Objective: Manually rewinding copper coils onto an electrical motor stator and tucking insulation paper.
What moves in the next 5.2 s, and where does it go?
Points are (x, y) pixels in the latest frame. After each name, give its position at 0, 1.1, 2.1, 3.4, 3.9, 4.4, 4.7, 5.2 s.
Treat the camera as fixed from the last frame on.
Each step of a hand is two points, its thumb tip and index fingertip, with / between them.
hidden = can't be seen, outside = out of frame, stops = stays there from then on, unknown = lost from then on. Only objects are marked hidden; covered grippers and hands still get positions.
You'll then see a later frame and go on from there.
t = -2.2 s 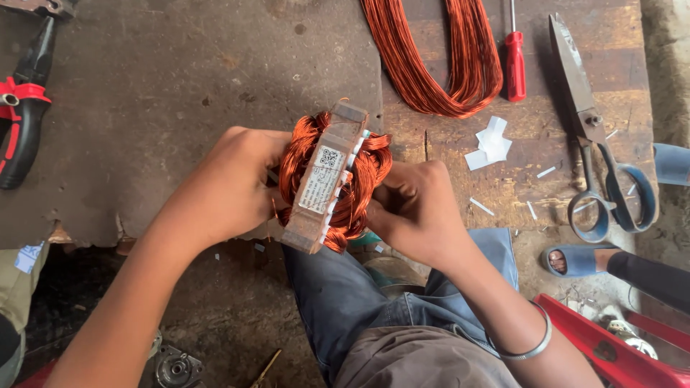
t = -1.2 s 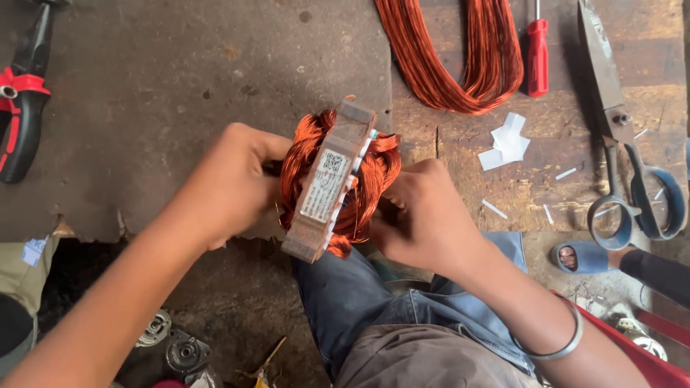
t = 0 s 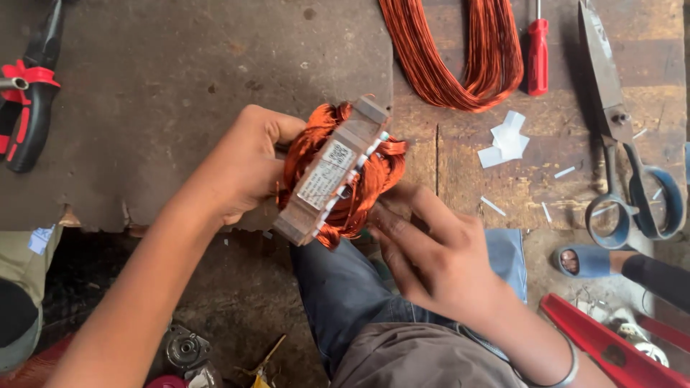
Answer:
left hand: (323, 177)/(337, 157) (321, 173)/(328, 161) (321, 170)/(331, 153) (308, 176)/(335, 129) (298, 164)/(335, 133) (318, 167)/(346, 131) (318, 169)/(341, 137) (314, 169)/(343, 128)
right hand: (385, 229)/(370, 209) (386, 227)/(375, 208) (373, 230)/(375, 207) (374, 193)/(402, 201) (371, 199)/(383, 207) (371, 200)/(373, 201) (403, 224)/(375, 205) (366, 190)/(366, 188)

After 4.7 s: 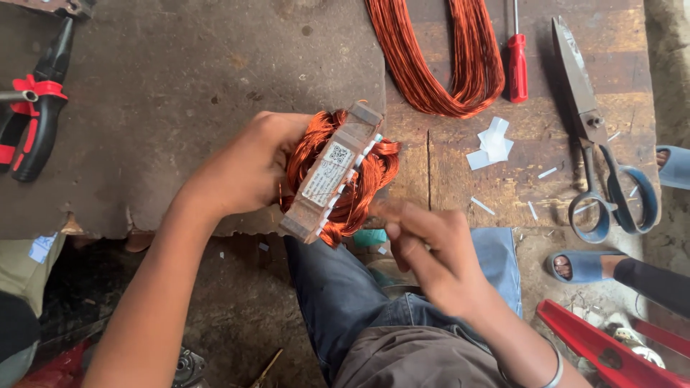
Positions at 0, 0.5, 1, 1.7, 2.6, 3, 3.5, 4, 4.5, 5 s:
left hand: (316, 173)/(337, 142) (311, 173)/(339, 134) (294, 171)/(319, 145) (307, 186)/(317, 167) (322, 180)/(321, 171) (320, 184)/(328, 165) (317, 190)/(329, 170) (320, 177)/(317, 167) (327, 178)/(329, 169) (323, 181)/(333, 165)
right hand: (398, 225)/(371, 207) (362, 193)/(362, 191) (369, 202)/(388, 205) (376, 216)/(387, 213) (392, 232)/(373, 208) (378, 230)/(377, 219) (377, 235)/(374, 224) (381, 232)/(379, 220) (376, 232)/(375, 221) (376, 232)/(375, 221)

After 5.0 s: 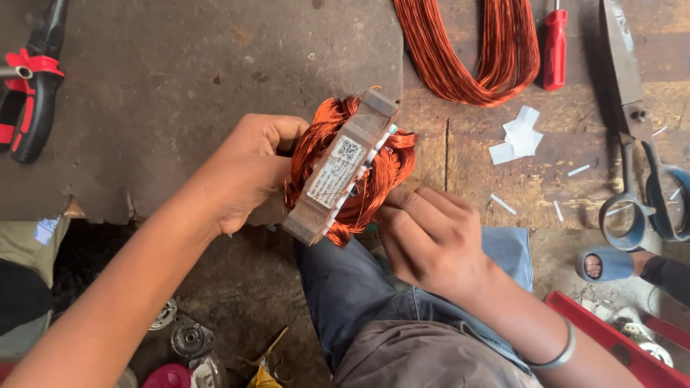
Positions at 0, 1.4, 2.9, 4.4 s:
motor stator with copper coils: (344, 168) (345, 164) (343, 168) (357, 180)
left hand: (328, 174)/(339, 158) (327, 172)/(347, 142) (315, 177)/(318, 162) (305, 166)/(330, 148)
right hand: (382, 230)/(382, 219) (383, 199)/(396, 185) (372, 198)/(379, 192) (384, 230)/(385, 215)

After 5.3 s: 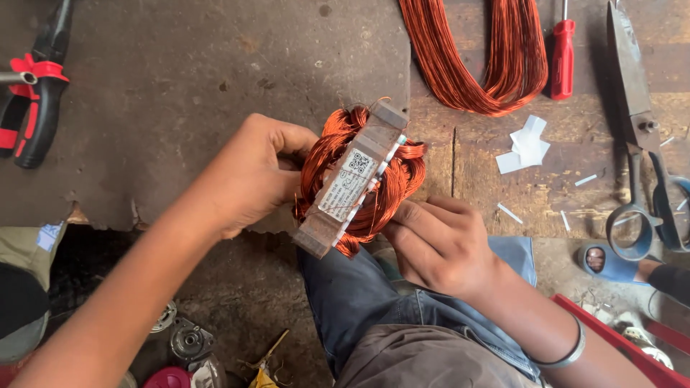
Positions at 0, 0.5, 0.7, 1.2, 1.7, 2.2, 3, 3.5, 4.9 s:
left hand: (326, 184)/(337, 169) (331, 185)/(340, 174) (335, 183)/(338, 172) (343, 182)/(357, 160) (339, 181)/(348, 165) (336, 190)/(347, 167) (337, 185)/(350, 163) (329, 184)/(336, 169) (338, 186)/(345, 165)
right hand: (398, 238)/(388, 225) (396, 237)/(390, 227) (388, 238)/(392, 231) (381, 241)/(389, 227) (379, 240)/(391, 228) (385, 236)/(393, 228) (385, 235)/(389, 227) (388, 235)/(392, 225) (377, 241)/(391, 229)

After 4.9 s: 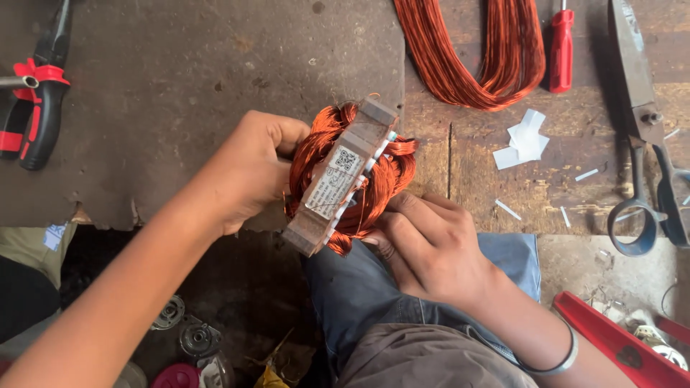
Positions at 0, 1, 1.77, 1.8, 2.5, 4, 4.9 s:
motor stator with copper coils: (343, 177) (342, 178) (339, 171) (338, 171) (339, 166) (349, 180) (359, 180)
white insulation paper piece: (506, 158) (506, 158) (506, 158) (505, 158) (494, 182) stops
left hand: (330, 183)/(338, 162) (333, 176)/(344, 153) (330, 165)/(340, 136) (331, 163)/(340, 137) (315, 163)/(332, 130) (316, 174)/(332, 116) (348, 181)/(362, 132)
right hand: (369, 239)/(383, 227) (379, 229)/(382, 221) (495, 209)/(510, 174) (496, 203)/(517, 164) (520, 138)/(537, 105) (387, 217)/(382, 206) (386, 219)/(382, 207)

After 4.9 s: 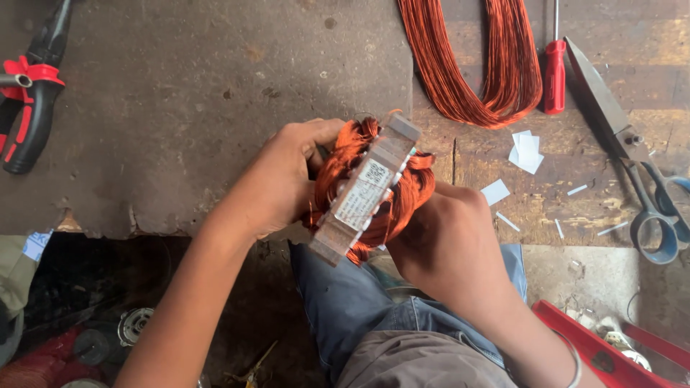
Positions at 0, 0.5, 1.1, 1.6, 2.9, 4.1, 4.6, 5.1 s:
white insulation paper piece: hidden hidden hidden hidden (543, 194) (479, 280) (469, 291) hidden
left hand: (356, 190)/(370, 143) (354, 169)/(374, 147) (362, 194)/(373, 148) (364, 191)/(372, 146) (418, 293)/(419, 287) (471, 290)/(470, 268) (449, 295)/(450, 278) (266, 180)/(259, 159)
right hand: (393, 228)/(391, 216) (391, 231)/(387, 221) (406, 226)/(406, 218) (398, 233)/(397, 215) (559, 233)/(549, 198) (489, 287)/(489, 274) (463, 310)/(475, 279) (406, 229)/(406, 220)

